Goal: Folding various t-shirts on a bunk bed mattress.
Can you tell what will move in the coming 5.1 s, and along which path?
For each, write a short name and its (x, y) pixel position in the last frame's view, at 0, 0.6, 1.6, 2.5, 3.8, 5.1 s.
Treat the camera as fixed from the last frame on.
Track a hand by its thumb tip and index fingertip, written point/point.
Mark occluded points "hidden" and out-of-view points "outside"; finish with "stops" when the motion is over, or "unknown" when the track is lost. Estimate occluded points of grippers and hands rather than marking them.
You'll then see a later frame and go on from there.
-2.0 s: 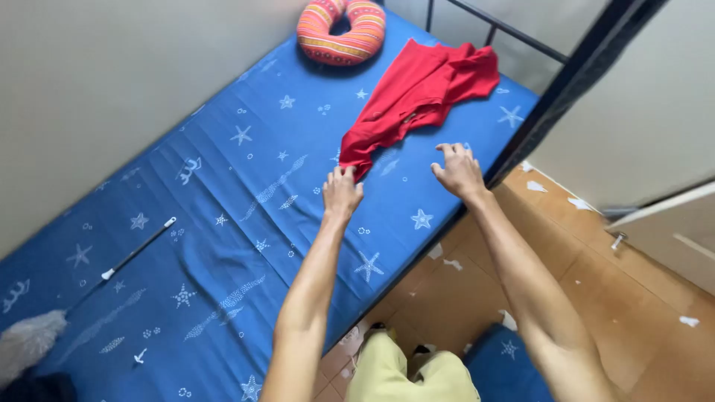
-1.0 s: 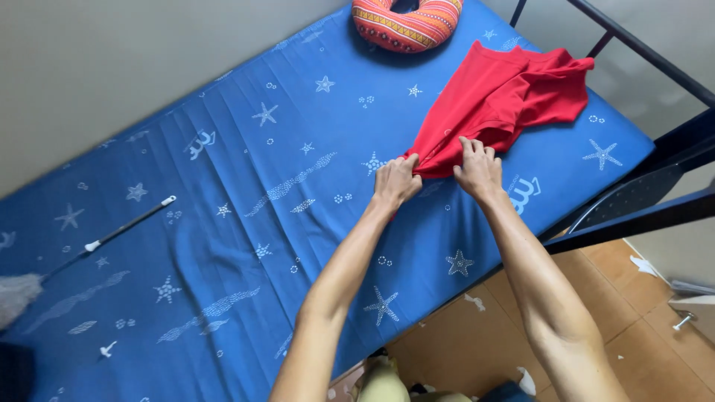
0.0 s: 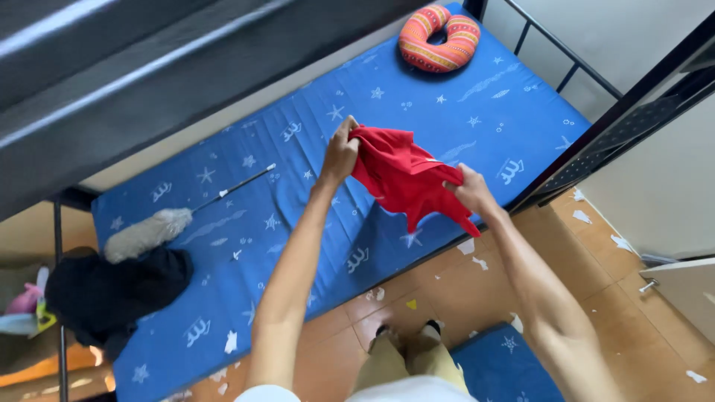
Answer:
red printed t-shirt: (408, 176) (395, 199) (416, 211) (281, 286) (334, 273) (338, 228)
left hand: (353, 140)/(355, 133) (299, 149)/(310, 141) (300, 216)/(297, 212) (118, 338)/(114, 333) (355, 365)/(344, 348) (275, 303)/(259, 288)
right hand: (445, 182)/(454, 178) (441, 176)/(457, 158) (503, 131)/(494, 125) (332, 160)/(323, 161) (425, 301)/(435, 301) (405, 253)/(390, 232)

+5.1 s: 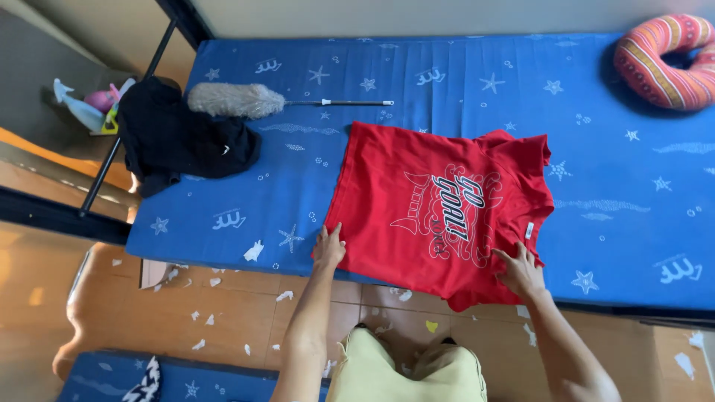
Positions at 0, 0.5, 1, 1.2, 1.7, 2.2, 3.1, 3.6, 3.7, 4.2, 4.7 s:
red printed t-shirt: (441, 212) (443, 218) (445, 219) (445, 216) (441, 233) (442, 243) (447, 245) (428, 237) (424, 232) (429, 203) (437, 184)
left hand: (344, 242)/(337, 220) (333, 250)/(319, 244) (330, 246)/(325, 247) (329, 244)/(328, 250) (319, 259)/(320, 263) (318, 268)/(318, 272) (320, 273)/(320, 273) (303, 261)/(301, 252) (298, 258)/(296, 249) (301, 198)/(295, 198) (423, 199)/(422, 191)
right hand: (495, 279)/(492, 249) (518, 292)/(552, 288) (538, 268)/(544, 275) (529, 250)/(546, 264) (513, 312)/(517, 312) (529, 326)/(530, 325) (547, 334)/(544, 335) (541, 291)/(543, 272) (535, 297)/(532, 282) (550, 241)/(552, 230) (517, 210)/(532, 200)

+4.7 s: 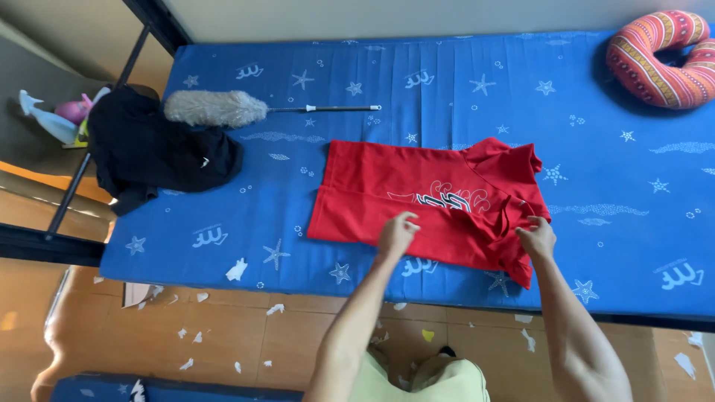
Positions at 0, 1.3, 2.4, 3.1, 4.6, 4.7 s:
red printed t-shirt: (430, 204) (430, 175) (438, 174) (443, 175) (433, 195) (435, 194)
left hand: (415, 225)/(414, 216) (460, 168)/(454, 167) (341, 145)/(340, 125) (348, 142)/(349, 133) (470, 210)/(470, 215) (467, 211)/(466, 214)
right hand: (516, 229)/(530, 217) (520, 177)/(526, 169) (535, 121)/(538, 115) (543, 133)/(549, 127) (530, 195)/(538, 198) (528, 198)/(537, 202)

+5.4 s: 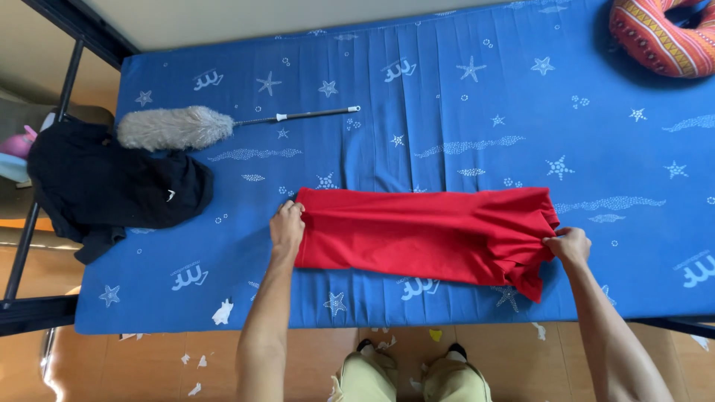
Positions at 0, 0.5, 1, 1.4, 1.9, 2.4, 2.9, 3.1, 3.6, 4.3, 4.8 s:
red printed t-shirt: (425, 236) (415, 221) (414, 212) (418, 201) (418, 217) (437, 214) (437, 238) (437, 238) (437, 238) (419, 268) (415, 278)
left hand: (296, 217)/(302, 209) (319, 196)/(320, 186) (302, 172)/(295, 173) (304, 160)/(289, 158) (451, 204)/(449, 213) (484, 211)/(476, 213) (446, 224)/(442, 226) (382, 229)/(379, 229) (299, 269)/(291, 271) (308, 277)/(299, 276) (306, 287)/(303, 282)
right hand: (541, 239)/(555, 233) (522, 228)/(531, 230) (528, 171)/(533, 178) (522, 168)/(533, 163) (529, 212)/(541, 220) (530, 223)/(536, 226) (538, 204)/(551, 206) (502, 194)/(506, 195) (348, 203)/(346, 201) (322, 208)/(321, 203) (333, 206)/(330, 199)

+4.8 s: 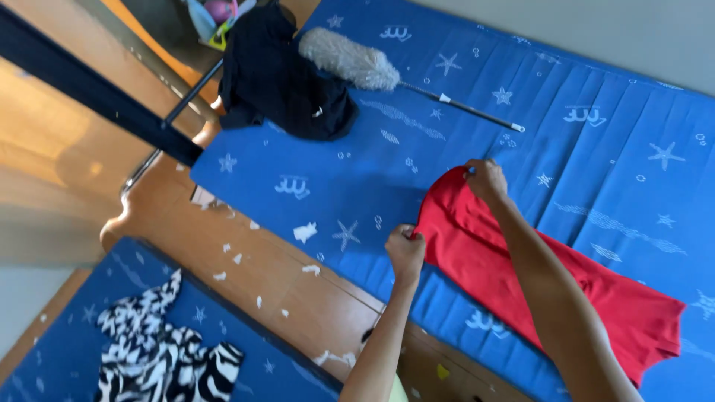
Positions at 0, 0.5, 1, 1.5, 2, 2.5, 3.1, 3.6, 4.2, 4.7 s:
red printed t-shirt: (536, 279) (609, 286) (661, 279) (635, 280) (630, 293) (614, 295) (636, 298) (638, 314) outside (651, 266)
left hand: (417, 233)/(415, 227) (571, 276)/(566, 270) outside outside/(699, 341) (595, 325)/(588, 336) (613, 327)/(599, 339) (610, 317)/(605, 311) (601, 303)/(588, 306) (668, 207)/(650, 211) (607, 272)/(589, 267)
right hand: (466, 172)/(466, 164) (582, 184)/(571, 175) outside/(700, 230) (703, 257)/(694, 249) (630, 246)/(633, 234) (611, 259)/(613, 240) (652, 264)/(649, 261) (681, 316)/(670, 310) outside (698, 298)/(697, 294)

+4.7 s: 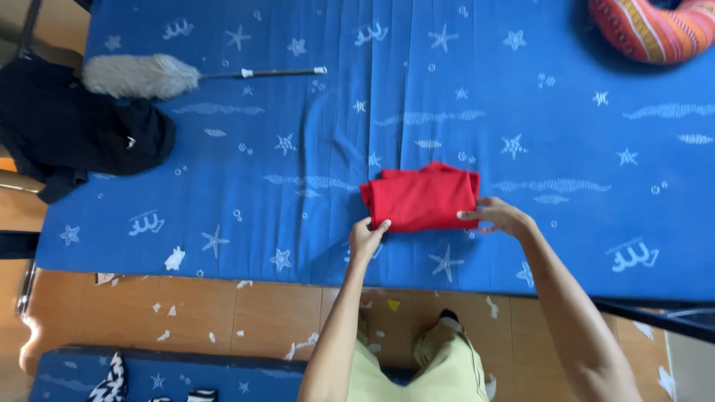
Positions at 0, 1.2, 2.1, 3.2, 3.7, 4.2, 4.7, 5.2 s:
red printed t-shirt: (422, 199) (432, 200) (429, 199) (467, 255) (403, 290) (403, 290) (403, 290) hidden
left hand: (389, 221)/(382, 221) (424, 207)/(419, 182) (395, 203)/(389, 202) (391, 261)/(386, 255) (305, 306)/(295, 296) (147, 356)/(128, 349) (61, 316)/(44, 312) (9, 268)/(6, 266)
right hand: (461, 210)/(473, 202) (434, 198)/(437, 174) (464, 197)/(469, 199) (501, 245)/(519, 241) (380, 238)/(381, 215) (140, 324)/(132, 296) (85, 266)/(74, 237) (77, 213)/(68, 195)

